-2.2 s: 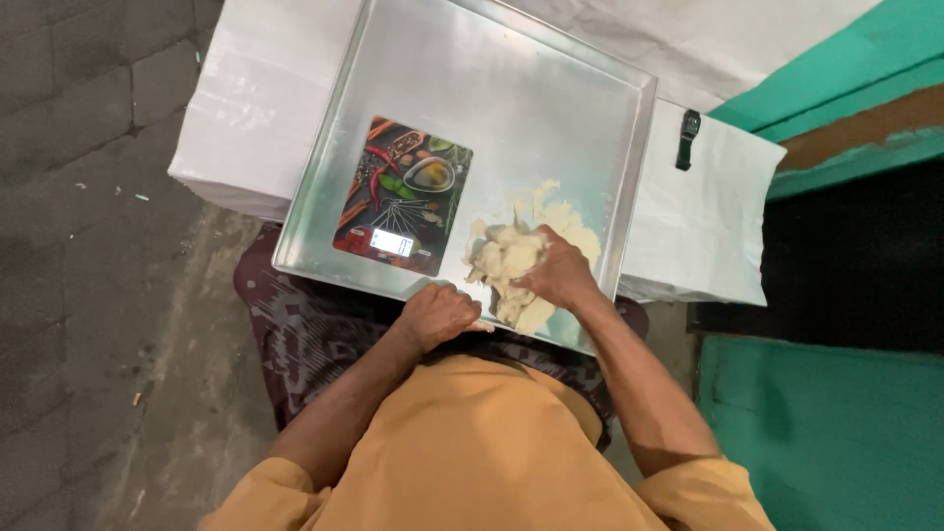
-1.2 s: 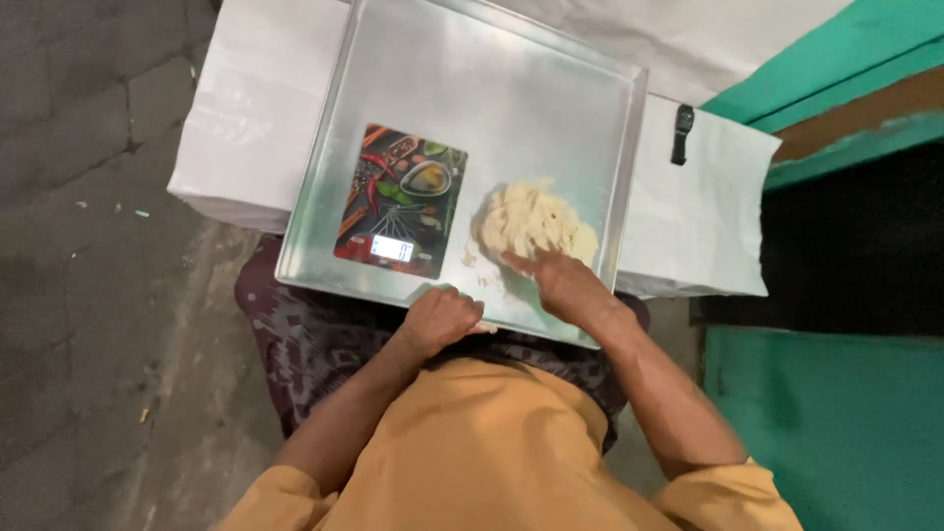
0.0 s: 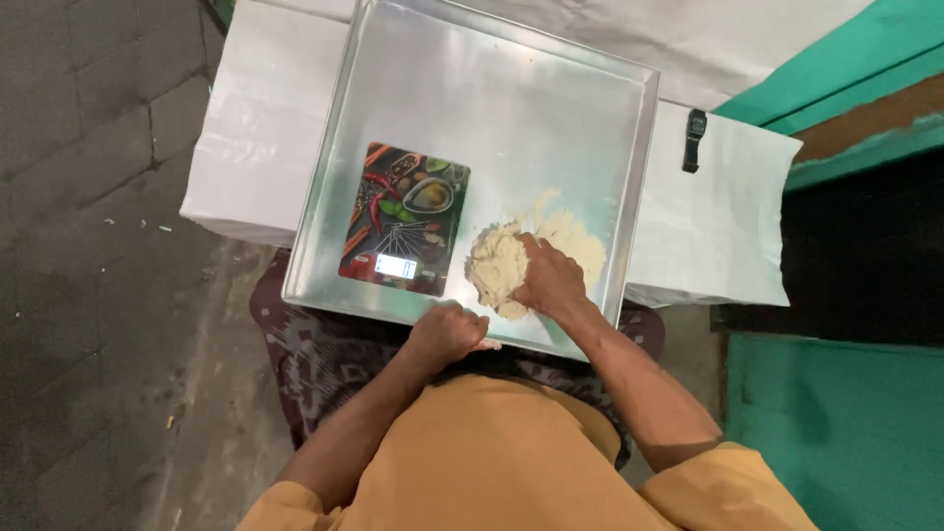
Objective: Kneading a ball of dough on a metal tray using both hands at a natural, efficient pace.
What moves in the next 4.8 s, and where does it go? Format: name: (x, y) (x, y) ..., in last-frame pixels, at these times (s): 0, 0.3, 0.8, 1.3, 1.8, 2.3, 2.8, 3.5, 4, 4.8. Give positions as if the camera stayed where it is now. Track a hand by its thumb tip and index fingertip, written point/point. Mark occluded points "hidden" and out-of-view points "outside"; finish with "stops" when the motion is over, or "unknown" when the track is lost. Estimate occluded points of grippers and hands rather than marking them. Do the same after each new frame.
pale dough ball: (504, 265) (525, 265) (554, 207) (529, 249) (538, 239) (534, 250) (565, 263) (568, 272) (544, 265) (530, 264)
left hand: (496, 346)/(475, 325) (493, 343)/(474, 323) (493, 338)/(479, 322) (491, 343)/(475, 322) (492, 342)/(476, 321) (487, 345)/(475, 325) (493, 352)/(494, 312) (525, 288)/(551, 257) (502, 280)/(518, 232) (489, 260)/(496, 229)
right hand: (517, 295)/(517, 234) (521, 277)/(551, 232) (527, 270)/(567, 187) (542, 290)/(515, 237) (565, 255)/(596, 203) (558, 225)/(624, 186) (658, 231)/(608, 202) (633, 266)/(612, 249) (595, 281)/(621, 232) (510, 253)/(522, 233)

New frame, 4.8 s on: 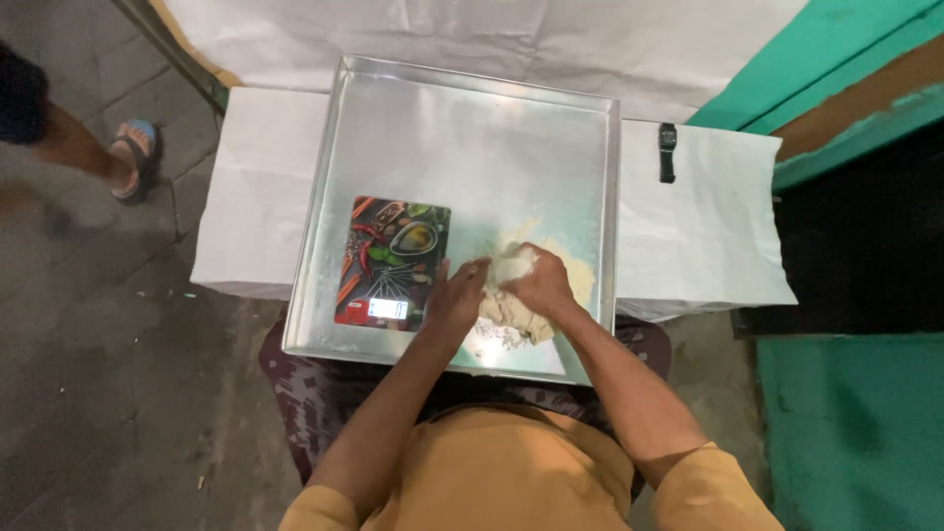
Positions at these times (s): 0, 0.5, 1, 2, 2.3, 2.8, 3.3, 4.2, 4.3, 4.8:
pale dough ball: (516, 292) (512, 298) (538, 290) (500, 285) (506, 294) (583, 262) (529, 276) (507, 243) (502, 242) (511, 289)
left hand: (482, 292)/(485, 262) (467, 281)/(472, 257) (535, 317)/(526, 261) (487, 292)/(474, 251) (490, 388)/(488, 373) (497, 360)/(484, 370) stops
right hand: (497, 284)/(508, 263) (549, 314)/(563, 264) (597, 262)/(561, 235) (495, 328)/(484, 254) (497, 294)/(490, 264) (573, 272)/(586, 251) (535, 313)/(555, 288) (481, 227)/(496, 200) (484, 251)/(488, 217) (526, 319)/(512, 279)

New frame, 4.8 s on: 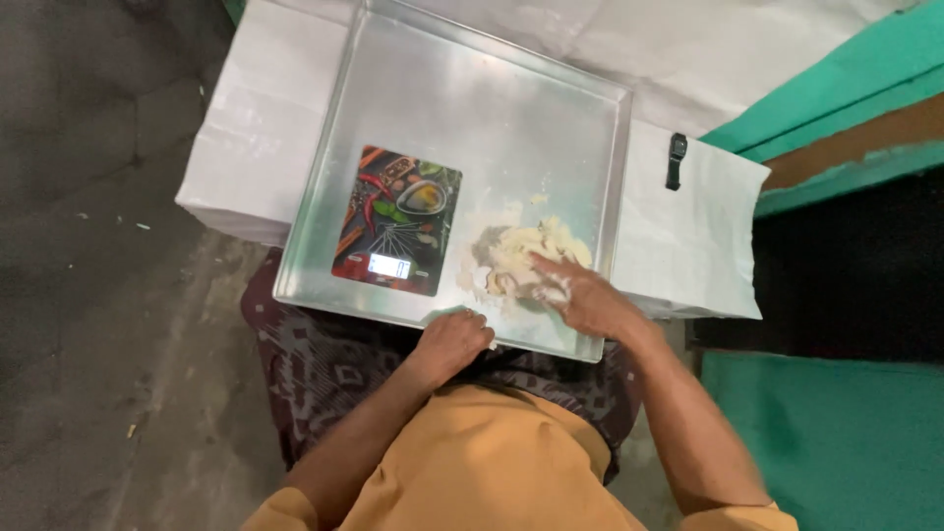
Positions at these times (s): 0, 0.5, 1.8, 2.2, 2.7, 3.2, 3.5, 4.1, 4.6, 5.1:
pale dough ball: (524, 260) (509, 237) (526, 236) (516, 238) (519, 246) (559, 252) (604, 187) (518, 234) (549, 281) (534, 230)
right hand: (535, 292)/(524, 251) (490, 262)/(496, 203) (579, 268)/(579, 256) (496, 282)/(527, 224) (500, 259)/(522, 188) (560, 219)/(578, 205) (599, 183)/(627, 169) (501, 287)/(510, 239) (560, 285)/(567, 253) (519, 284)/(529, 230)

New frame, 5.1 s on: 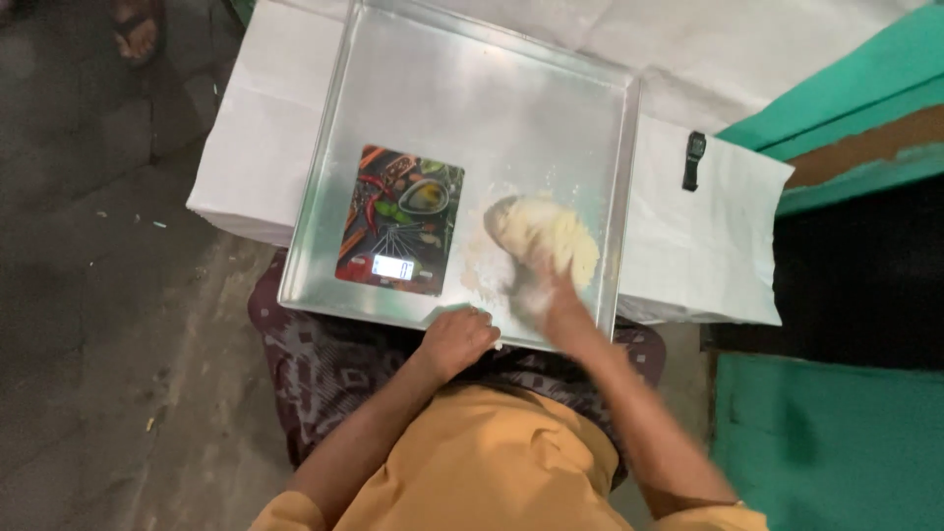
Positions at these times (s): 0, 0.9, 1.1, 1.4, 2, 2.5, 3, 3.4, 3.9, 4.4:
pale dough ball: (537, 233) (511, 246) (507, 265) (562, 261) (503, 225) (527, 267) (536, 283) (572, 217) (530, 229) (532, 254)
right hand: (523, 288)/(532, 232) (494, 272)/(498, 193) (498, 289)/(506, 247) (549, 268)/(564, 244) (481, 300)/(482, 242) (557, 249)/(574, 174) (508, 258)/(522, 220) (562, 207)/(596, 168) (529, 237)/(560, 190) (585, 214)/(602, 147)

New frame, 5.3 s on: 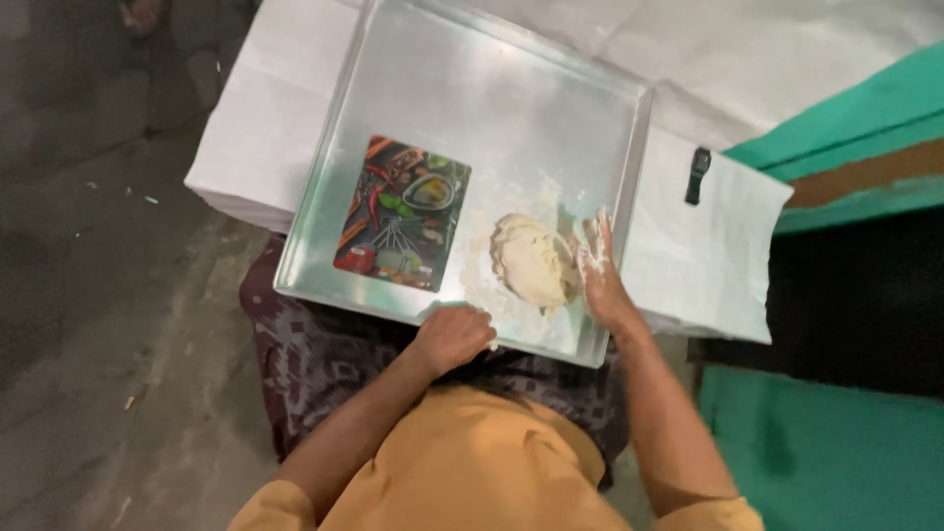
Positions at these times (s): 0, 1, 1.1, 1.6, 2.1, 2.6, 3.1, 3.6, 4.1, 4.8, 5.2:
pale dough ball: (531, 261) (513, 259) (508, 263) (546, 196) (507, 243) (518, 299) (560, 229) (534, 242) (527, 269) (531, 229) (525, 247)
right hand: (601, 239)/(609, 213) (500, 271)/(497, 228) (497, 264)/(500, 231) (523, 221)/(570, 181) (510, 296)/(510, 274) (492, 325)/(514, 246) (545, 224)/(584, 190) (532, 292)/(519, 283) (498, 269)/(528, 206) (554, 236)/(552, 233) (549, 269)/(565, 217)

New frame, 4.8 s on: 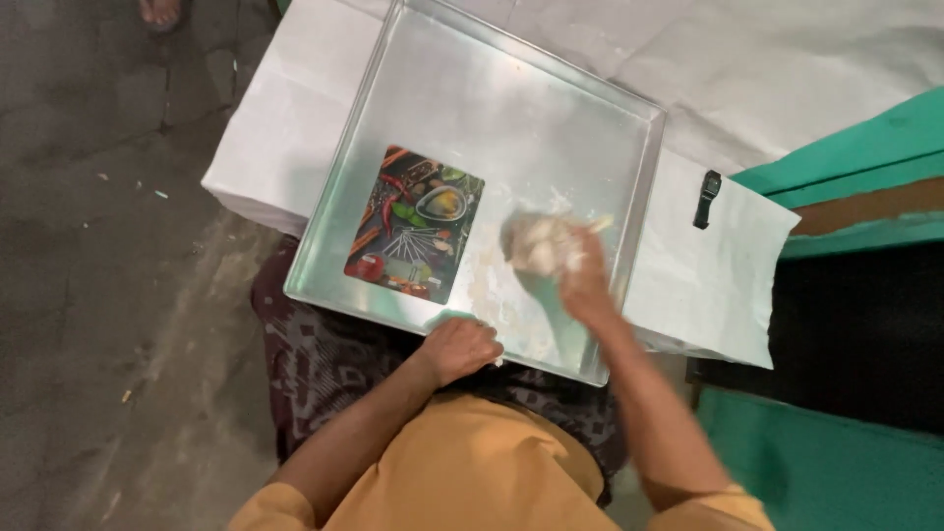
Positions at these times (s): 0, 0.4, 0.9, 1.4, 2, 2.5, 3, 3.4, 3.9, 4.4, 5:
pale dough ball: (546, 246) (541, 265) (521, 265) (546, 212) (524, 276) (519, 265) (530, 247) (521, 267) stops
right hand: (568, 254)/(566, 251) (563, 288)/(583, 238) (509, 288)/(518, 242) (525, 247)/(566, 201) (576, 293)/(586, 264) (514, 267)/(538, 244) (497, 321)/(504, 271) (632, 261)/(626, 235) (628, 264)/(627, 248) (663, 231)/(644, 205) (537, 266)/(585, 222)

